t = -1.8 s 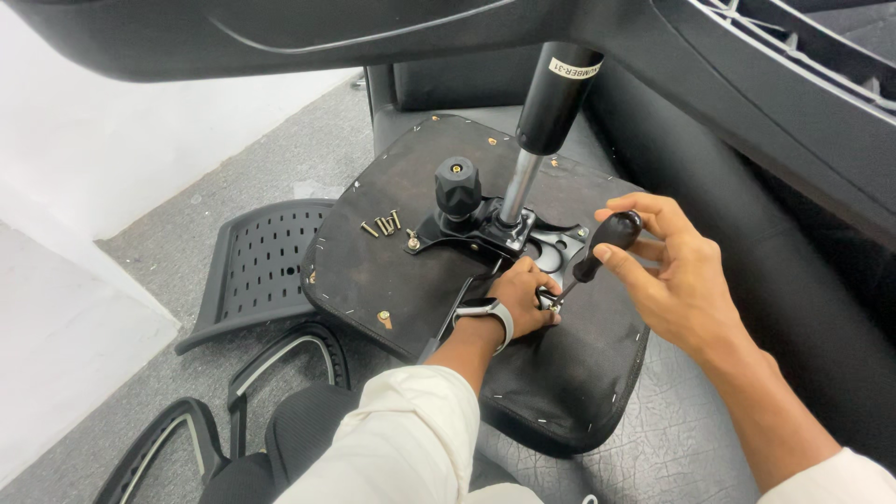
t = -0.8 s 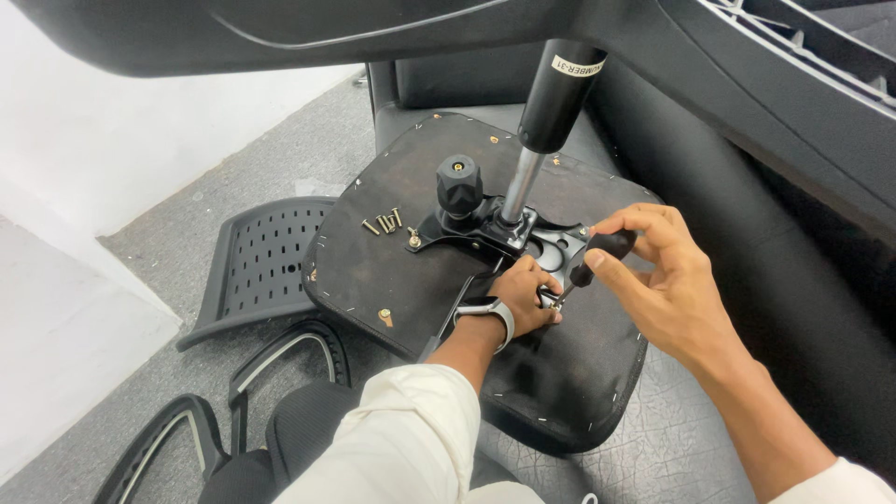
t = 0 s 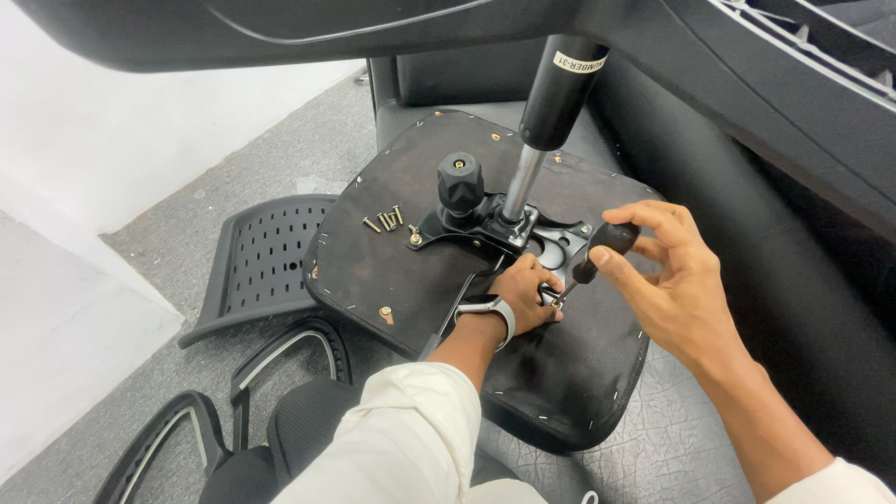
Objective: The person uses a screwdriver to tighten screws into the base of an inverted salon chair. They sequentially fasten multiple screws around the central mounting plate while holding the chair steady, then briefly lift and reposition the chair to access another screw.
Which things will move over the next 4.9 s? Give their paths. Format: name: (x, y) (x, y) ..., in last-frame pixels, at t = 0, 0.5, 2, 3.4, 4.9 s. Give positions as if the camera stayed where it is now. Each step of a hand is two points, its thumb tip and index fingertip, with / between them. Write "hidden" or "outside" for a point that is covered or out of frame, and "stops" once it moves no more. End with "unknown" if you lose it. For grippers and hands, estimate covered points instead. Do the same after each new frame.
right hand: (597, 255)/(605, 217) (608, 251)/(599, 219) stops

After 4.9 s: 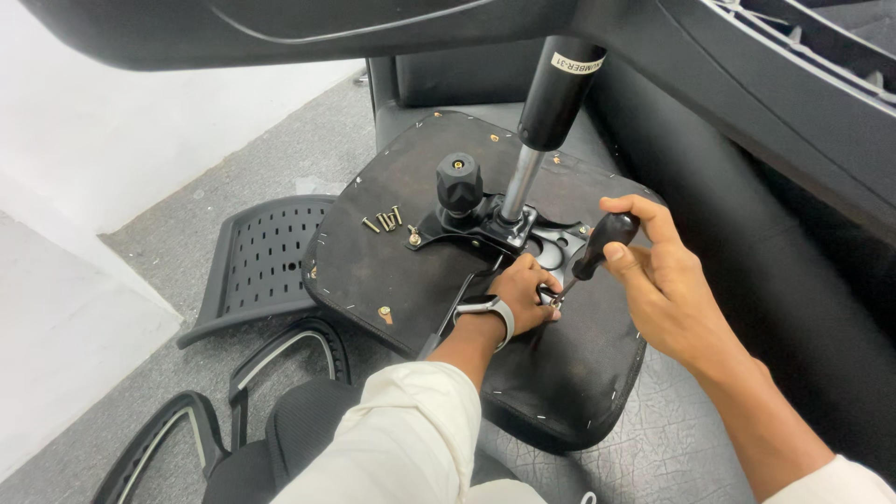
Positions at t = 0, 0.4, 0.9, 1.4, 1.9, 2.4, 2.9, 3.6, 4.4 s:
right hand: (612, 249)/(608, 212) (602, 248)/(609, 211) (613, 258)/(611, 211) (613, 247)/(608, 206) (614, 237)/(621, 209) (615, 239)/(617, 197) (602, 256)/(614, 212) (611, 253)/(628, 237) (601, 265)/(604, 234)

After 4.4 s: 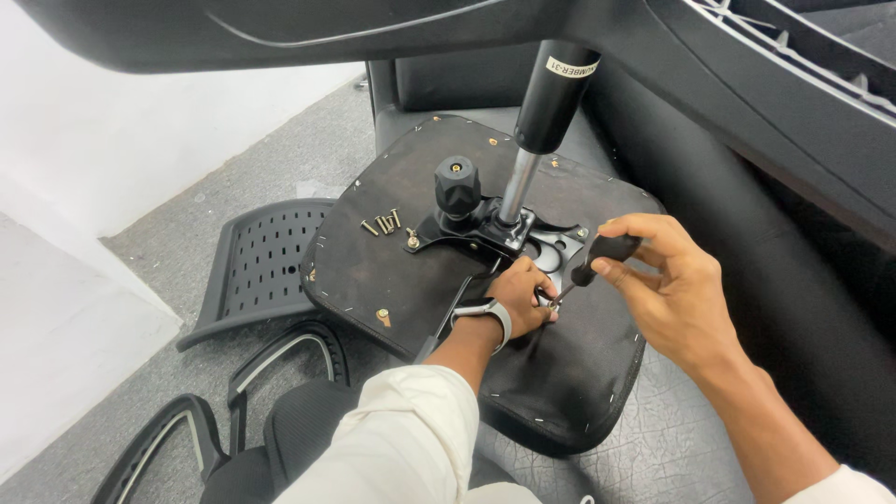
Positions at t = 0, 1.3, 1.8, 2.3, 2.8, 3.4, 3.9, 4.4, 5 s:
black-handled screwdriver: (592, 265) (601, 264) (595, 262) (599, 264) (590, 261) (588, 259) (592, 264) (586, 263) (613, 251)
right hand: (600, 266)/(603, 234) (604, 262)/(618, 232) (606, 262)/(611, 221) (602, 256)/(609, 232) (601, 263)/(599, 227) (595, 253)/(590, 210) (596, 259)/(594, 227) (605, 255)/(595, 228) (625, 248)/(641, 193)

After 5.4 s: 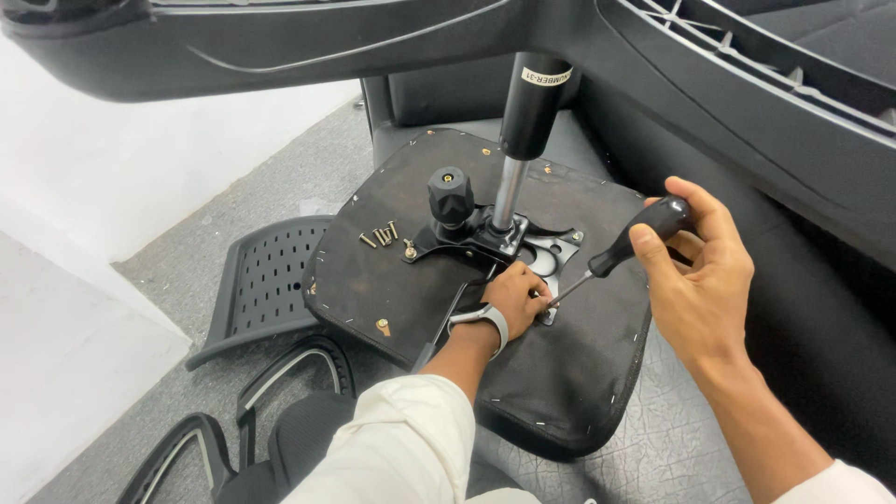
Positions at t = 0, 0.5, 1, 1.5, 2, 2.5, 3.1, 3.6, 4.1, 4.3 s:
black-handled screwdriver: (617, 253) (645, 264) (617, 273) (602, 272) (601, 270) (599, 268) (633, 258) (654, 246) (660, 233) (666, 232)
short brass screw: (546, 307) hidden hidden hidden hidden (388, 256) (394, 261) stops
left hand: (551, 301)/(544, 300) (556, 300)/(554, 299) (557, 275)/(550, 277) (488, 222)/(484, 227) (386, 240)/(385, 247) (384, 251)/(378, 256) (360, 242)/(355, 253) (414, 200)/(404, 206) (517, 182)/(506, 183) (560, 195)/(549, 197)
right hand: (637, 232)/(669, 187) (686, 218)/(720, 180) (646, 230)/(671, 197) (625, 237)/(646, 200) (623, 236)/(642, 200) (619, 235)/(637, 198) (642, 232)/(672, 196) (668, 227)/(707, 191) (671, 224)/(717, 196) (678, 218)/(720, 189)

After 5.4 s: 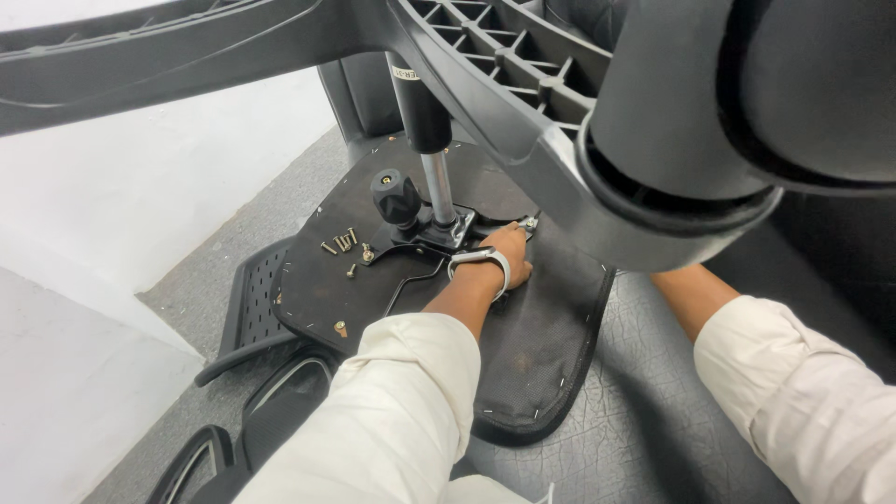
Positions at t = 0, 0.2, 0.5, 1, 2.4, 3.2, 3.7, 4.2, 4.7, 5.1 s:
black-handled screwdriver: (539, 211) (538, 210) (537, 209) (540, 186) (558, 176) (545, 174) (547, 174) stops
left hand: (528, 268)/(519, 236) (526, 271)/(519, 235) (523, 268)/(526, 227) (510, 265)/(527, 229) (529, 271)/(536, 241) (533, 268)/(533, 240) stops
right hand: (591, 191)/(607, 193) (584, 190)/(602, 194) (558, 176)/(578, 181) (534, 159)/(550, 170) (559, 144)/(570, 168) (533, 149)/(550, 131) (545, 152)/(548, 133) (544, 153)/(549, 142) (559, 157)/(567, 150) (538, 153)/(556, 152)

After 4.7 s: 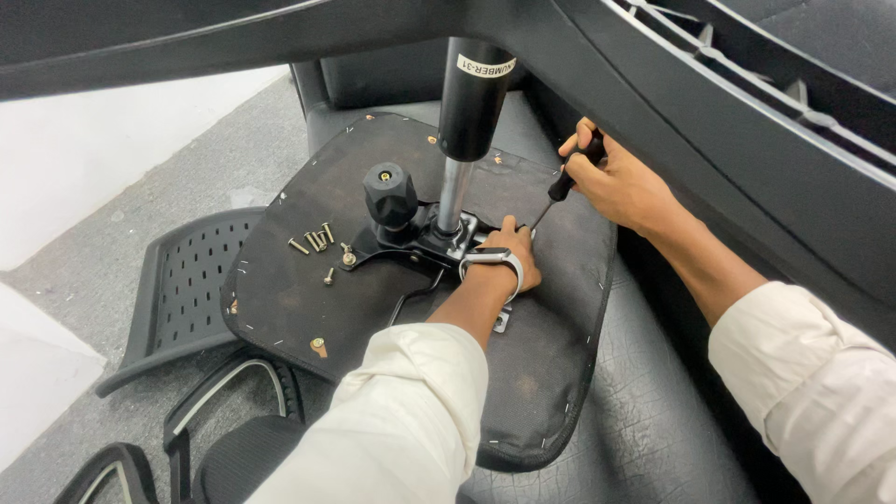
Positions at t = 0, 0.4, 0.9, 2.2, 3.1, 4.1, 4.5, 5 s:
right hand: (575, 157)/(586, 151) (553, 151)/(572, 151) (568, 158)/(595, 141) (553, 157)/(570, 150) (566, 158)/(579, 137) (563, 166)/(575, 127) (568, 175)/(570, 132) (557, 184)/(568, 147)

